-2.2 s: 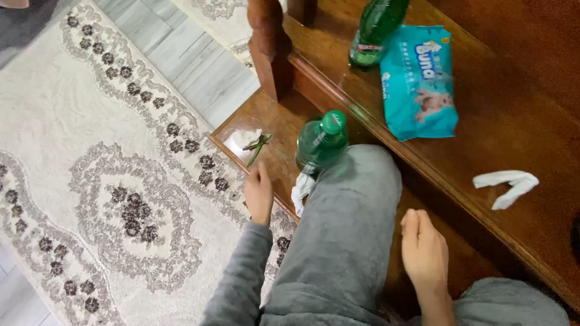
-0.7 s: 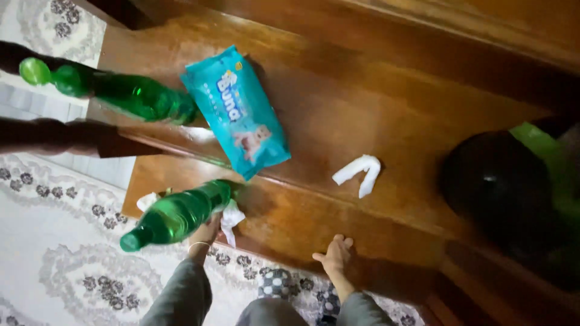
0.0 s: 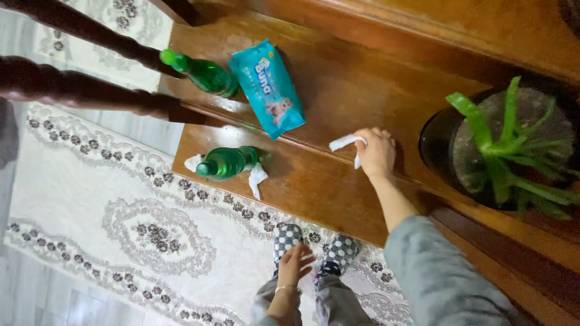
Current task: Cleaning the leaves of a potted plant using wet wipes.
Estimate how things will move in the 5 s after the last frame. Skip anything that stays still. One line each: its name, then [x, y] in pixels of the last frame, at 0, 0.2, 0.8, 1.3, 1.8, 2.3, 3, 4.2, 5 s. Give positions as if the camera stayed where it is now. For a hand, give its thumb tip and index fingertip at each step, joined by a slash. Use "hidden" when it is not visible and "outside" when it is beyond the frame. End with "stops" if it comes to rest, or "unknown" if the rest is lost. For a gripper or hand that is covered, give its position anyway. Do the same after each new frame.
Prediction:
white wet wipe: [350, 143] [350, 155] [450, 270] [501, 111] outside outside outside outside outside
left hand: [301, 243]/[308, 250] [314, 229]/[317, 230] outside/[481, 322] [375, 76]/[369, 116] outside outside outside outside outside
right hand: [359, 142]/[355, 137] [354, 162]/[357, 162] [491, 325]/[464, 295] outside unknown

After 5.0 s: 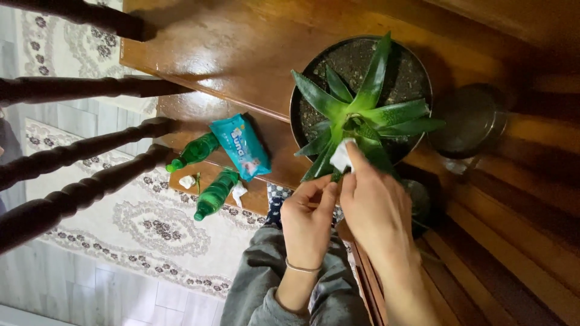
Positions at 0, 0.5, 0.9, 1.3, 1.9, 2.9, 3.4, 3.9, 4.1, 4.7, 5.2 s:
white wet wipe: [342, 156] [343, 145] [339, 146] [344, 152] [362, 184] [345, 153] [347, 154] [339, 218] [328, 186] [320, 135] [322, 147]
left hand: [331, 187]/[332, 179] [333, 188]/[333, 179] [332, 188]/[334, 181] [329, 188]/[330, 180] [348, 194]/[342, 176] [319, 189]/[311, 179] [313, 191]/[307, 183] [312, 205]/[316, 188] [323, 210]/[324, 189] [294, 174]/[301, 168] [308, 179]/[308, 173]
right hand: [355, 172]/[350, 142] [360, 155]/[354, 131] [356, 161]/[347, 131] [358, 172]/[355, 139] [368, 211]/[358, 191] [350, 168]/[355, 193] [347, 178]/[357, 185] [333, 223]/[342, 205] [339, 205]/[340, 199] [313, 145]/[332, 125] [313, 157]/[329, 152]

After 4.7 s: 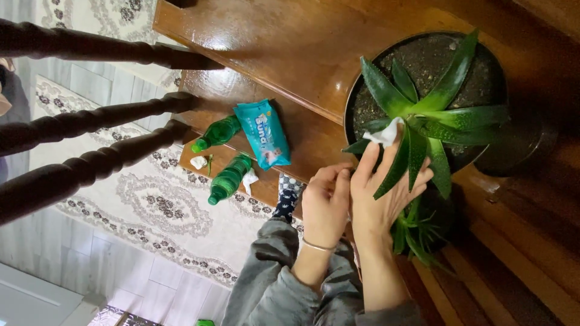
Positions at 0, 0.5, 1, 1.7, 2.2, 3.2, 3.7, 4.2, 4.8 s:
white wet wipe: [385, 134] [381, 148] [374, 153] [343, 192] [409, 251] [453, 249] [459, 153] [418, 119] [420, 116]
broad-leaved succulent in dark pot: [425, 107] [425, 107] [425, 107] [425, 107] [425, 107] [449, 85] [453, 76] stops
left hand: [343, 173]/[351, 167] [354, 179]/[354, 172] [353, 182]/[356, 175] [330, 167]/[320, 197] [369, 214]/[368, 204] [376, 132]/[365, 125] [401, 171]/[398, 162] [395, 169]/[394, 161] [389, 170]/[391, 162]
right hand: [375, 145]/[400, 126] [371, 157]/[387, 153] [361, 164]/[383, 153] [342, 216]/[353, 198] [417, 239]/[422, 248] [458, 230]/[452, 233] [446, 152]/[472, 137] [420, 130]/[424, 110] [414, 126]/[428, 107]

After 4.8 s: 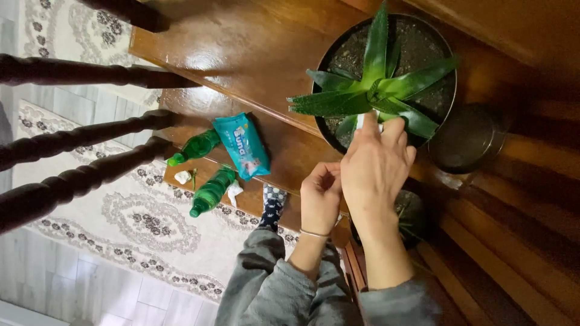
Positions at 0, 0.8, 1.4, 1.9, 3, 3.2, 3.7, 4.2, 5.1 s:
white wet wipe: [362, 122] [349, 151] [354, 152] [367, 181] [388, 119] [384, 117] [384, 115] [395, 96] [406, 74]
left hand: [346, 173]/[347, 165] [338, 171]/[347, 169] [307, 157]/[347, 167] [318, 162]/[327, 160] [394, 135]/[393, 137] [394, 139]/[398, 141] [391, 142]/[396, 137] [394, 140]/[394, 136] [390, 136]/[392, 139]
right hand: [358, 132]/[370, 115] [355, 167]/[352, 147] [360, 154]/[358, 141] [368, 171]/[374, 163] [399, 129]/[386, 121] [398, 128]/[381, 115] [401, 130]/[378, 110] [411, 107]/[390, 89] [427, 71]/[402, 56]

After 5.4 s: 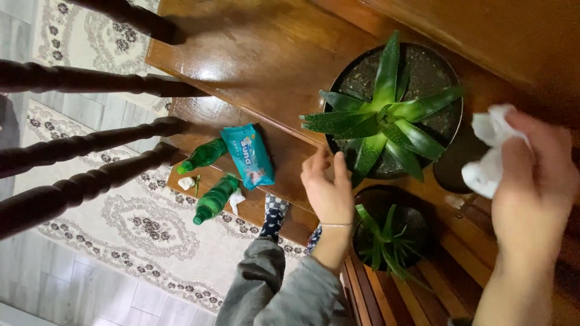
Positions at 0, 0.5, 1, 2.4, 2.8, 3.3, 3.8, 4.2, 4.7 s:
white wet wipe: [489, 149] [455, 211] [419, 219] [380, 122] [376, 141] [386, 147] [391, 215] [421, 231] [431, 157]
broad-leaved succulent in dark pot: [392, 111] [390, 108] [391, 96] [390, 102] stops
left hand: [339, 155]/[324, 144] [324, 137]/[318, 112] [336, 61]/[338, 58] [368, 161]/[371, 170] [370, 162]/[373, 168] [369, 175]/[368, 167] [366, 196]/[373, 200] [404, 240]/[398, 237] [400, 178]/[406, 170]
right hand: [519, 144]/[508, 116] [463, 208]/[471, 187] [431, 214]/[429, 199] [385, 147]/[375, 122] [385, 171]/[370, 144] [392, 171]/[384, 146] [402, 220]/[402, 205] [445, 214]/[429, 209] [441, 172]/[431, 144]

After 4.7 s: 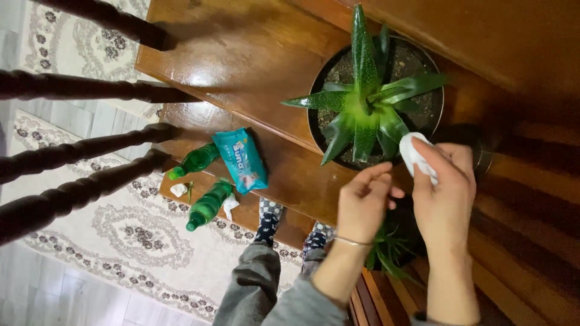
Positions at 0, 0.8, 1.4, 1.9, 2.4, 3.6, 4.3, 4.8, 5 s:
white wet wipe: [415, 154] [391, 138] [428, 141] [461, 154] [410, 149] [391, 153] [382, 136] [382, 149] [380, 137]
left hand: [387, 175]/[393, 168] [401, 157]/[398, 177] [416, 151]/[418, 160] [435, 171]/[414, 147] [390, 171]/[381, 156] [373, 163]/[389, 157] [368, 162]/[392, 169] [366, 161]/[383, 170] [365, 161]/[385, 168]
right hand: [425, 167]/[415, 140] [403, 150]/[381, 136] [443, 152]/[427, 128] [459, 155]/[466, 144] [413, 149]/[418, 124] [392, 168]/[398, 142] [377, 159]/[379, 136] [385, 173]/[385, 154] [377, 160]/[378, 142]

